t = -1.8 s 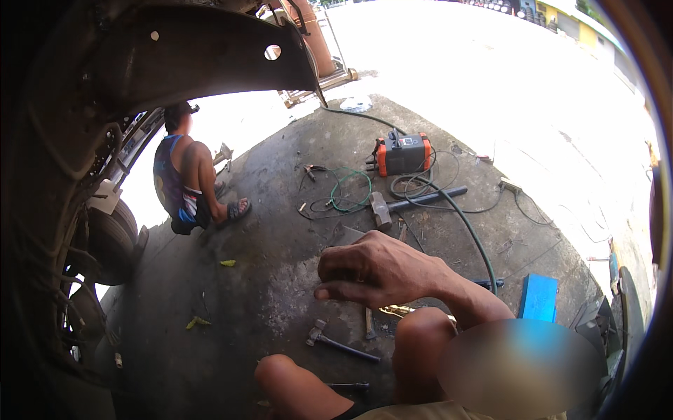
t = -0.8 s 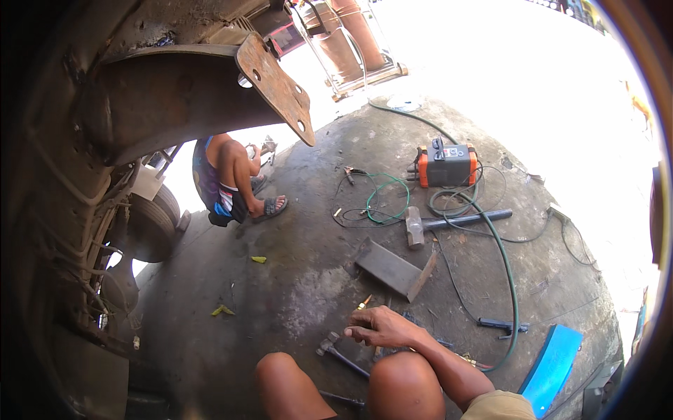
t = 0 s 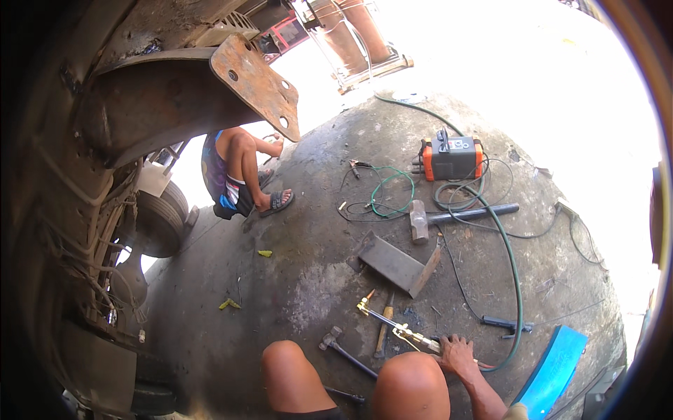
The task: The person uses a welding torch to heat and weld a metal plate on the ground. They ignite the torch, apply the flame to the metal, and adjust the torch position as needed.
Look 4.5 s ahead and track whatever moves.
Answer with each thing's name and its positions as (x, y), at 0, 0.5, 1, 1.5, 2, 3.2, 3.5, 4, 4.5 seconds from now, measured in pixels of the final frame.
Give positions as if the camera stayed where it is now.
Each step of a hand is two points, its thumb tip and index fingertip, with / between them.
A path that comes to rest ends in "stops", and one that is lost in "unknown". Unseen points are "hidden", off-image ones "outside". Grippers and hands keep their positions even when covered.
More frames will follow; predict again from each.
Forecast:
brass cutting torch: (414, 337) (414, 337) (417, 337) (416, 337) (415, 337) (296, 317) (250, 298) (232, 300) (268, 320)
red lighter: hidden hidden hidden hidden hidden (292, 312) (261, 293) (234, 296) (263, 293)
left hand: (290, 306)/(291, 318) (289, 309)/(291, 321) (291, 312)/(291, 324) (292, 318)/(294, 328) (291, 325)/(294, 334) (301, 313)/(315, 315) (262, 284)/(286, 282) (256, 295)/(242, 275) (269, 284)/(294, 287)
right hand: (424, 359)/(443, 343) (433, 358)/(440, 345) (432, 356)/(436, 343) (427, 350)/(431, 341) (423, 349)/(433, 339) (340, 327)/(360, 331) (278, 312)/(305, 313) (234, 321)/(270, 320) (298, 321)/(305, 340)

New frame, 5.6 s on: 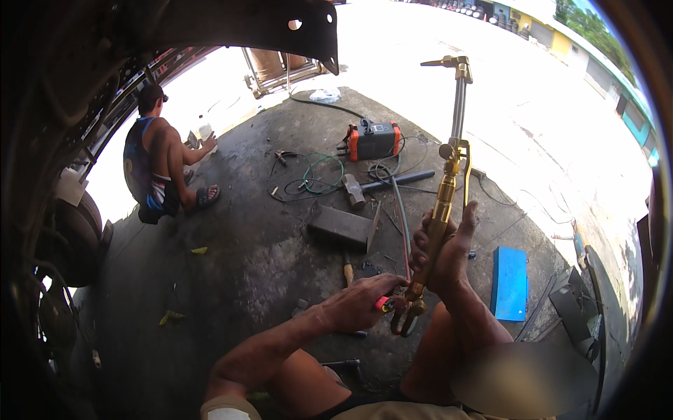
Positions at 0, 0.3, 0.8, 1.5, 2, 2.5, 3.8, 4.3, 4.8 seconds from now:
brass cutting torch: (447, 189) (449, 194) (437, 202) (363, 223) (351, 225) (350, 227) (354, 210) (319, 227) (297, 241)
red lighter: (384, 304) (387, 310) (381, 297) (273, 164) (283, 160) (277, 165) (347, 310) (283, 244) (271, 232)
left hand: (401, 298)/(405, 284) (402, 310)/(405, 297) (401, 295)/(389, 293) (279, 170)/(276, 173) (292, 164)/(288, 179) (292, 159)/(282, 177) (367, 311)/(369, 322) (299, 228)/(294, 237) (270, 214)/(267, 229)
right hand: (479, 203)/(425, 224) (484, 210)/(427, 231) (473, 216)/(419, 245) (394, 224)/(368, 266) (378, 226)/(354, 266) (377, 225)/(353, 266) (385, 207)/(353, 247) (347, 226)/(327, 270) (319, 243)/(311, 283)

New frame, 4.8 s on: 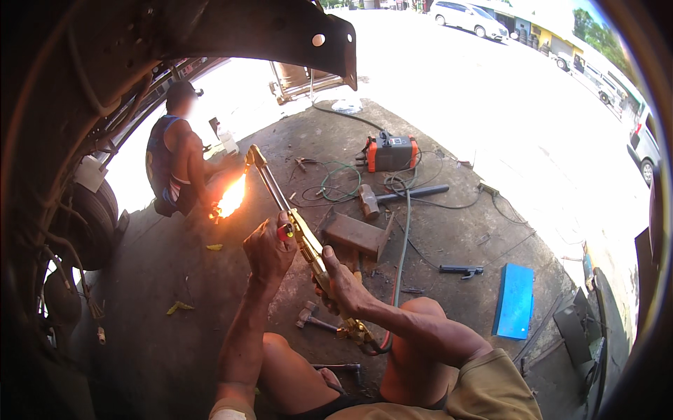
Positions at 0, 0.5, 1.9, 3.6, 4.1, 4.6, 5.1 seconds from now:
brass cutting torch: (308, 243) (309, 239) (402, 166) (403, 168) (403, 161) (404, 164) (403, 169)
red lighter: (285, 232) (279, 225) (370, 139) (375, 118) (375, 113) (377, 116) (372, 132)
left hand: (285, 215)/(281, 229) (282, 209)/(285, 231) (386, 126)/(377, 136) (388, 107)/(380, 129) (386, 104)/(378, 128) (384, 109)/(379, 130) (383, 120)/(379, 142)
right hand: (328, 245)/(319, 284) (329, 249)/(325, 285) (442, 173)/(392, 209) (436, 162)/(395, 213) (437, 159)/(394, 209) (437, 163)/(397, 214) (433, 174)/(396, 219)

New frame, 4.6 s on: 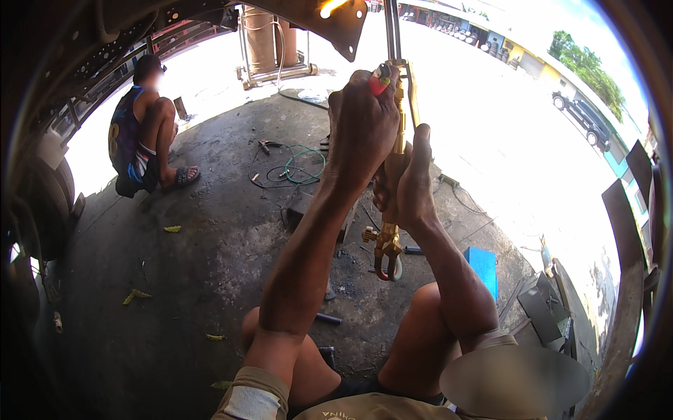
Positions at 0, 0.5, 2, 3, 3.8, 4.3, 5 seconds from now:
brass cutting torch: (400, 126) (396, 132) (397, 122) (400, 118) (412, 122) (419, 114) (395, 112)
red lighter: (380, 81) (371, 96) (371, 89) (374, 89) (379, 111) (396, 96) (370, 89)
left hand: (388, 74)/(378, 95) (384, 85)/(374, 107) (387, 84)/(375, 101) (387, 79)/(375, 96) (399, 92)/(396, 105) (415, 82)/(402, 97) (389, 78)/(376, 100)
right hand: (430, 126)/(387, 174) (424, 137)/(383, 183) (427, 126)/(386, 174) (424, 136)/(378, 172) (448, 148)/(391, 170) (443, 137)/(390, 159) (420, 129)/(377, 169)

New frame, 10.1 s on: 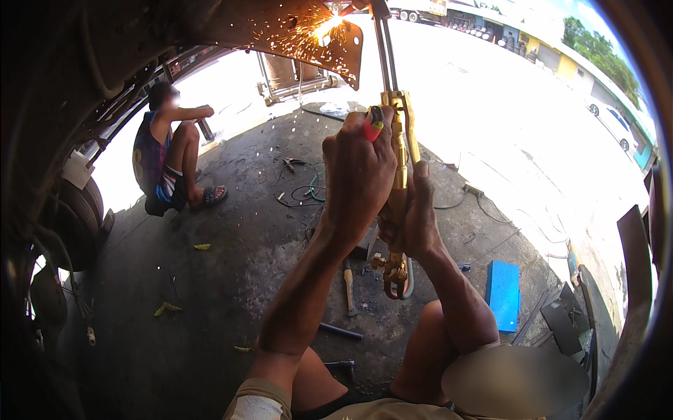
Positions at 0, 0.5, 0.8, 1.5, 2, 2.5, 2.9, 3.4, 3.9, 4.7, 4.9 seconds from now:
brass cutting torch: (400, 146) (401, 145) (401, 144) (398, 142) (398, 142) (399, 141) (405, 140) (405, 135) (415, 134) (422, 139) (423, 140)
red lighter: (372, 125) (374, 122) (373, 119) (371, 117) (374, 116) (375, 114) (380, 137) (406, 173) stops
left hand: (389, 109)/(380, 135) (388, 109)/(383, 130) (391, 107)/(384, 126) (386, 108)/(375, 129) (386, 109)/(375, 128) (384, 109)/(373, 127) (395, 123)/(382, 157) (397, 173)/(402, 162) (398, 167)/(397, 159) (396, 153)/(380, 154) (400, 141)/(378, 140)
right hand: (422, 164)/(380, 195) (424, 161)/(383, 200) (424, 160)/(384, 203) (423, 157)/(382, 198) (425, 155)/(383, 196) (425, 153)/(383, 197) (434, 153)/(385, 185) (439, 148)/(388, 167) (450, 149)/(397, 168) (455, 148)/(402, 172) (457, 150)/(403, 173)

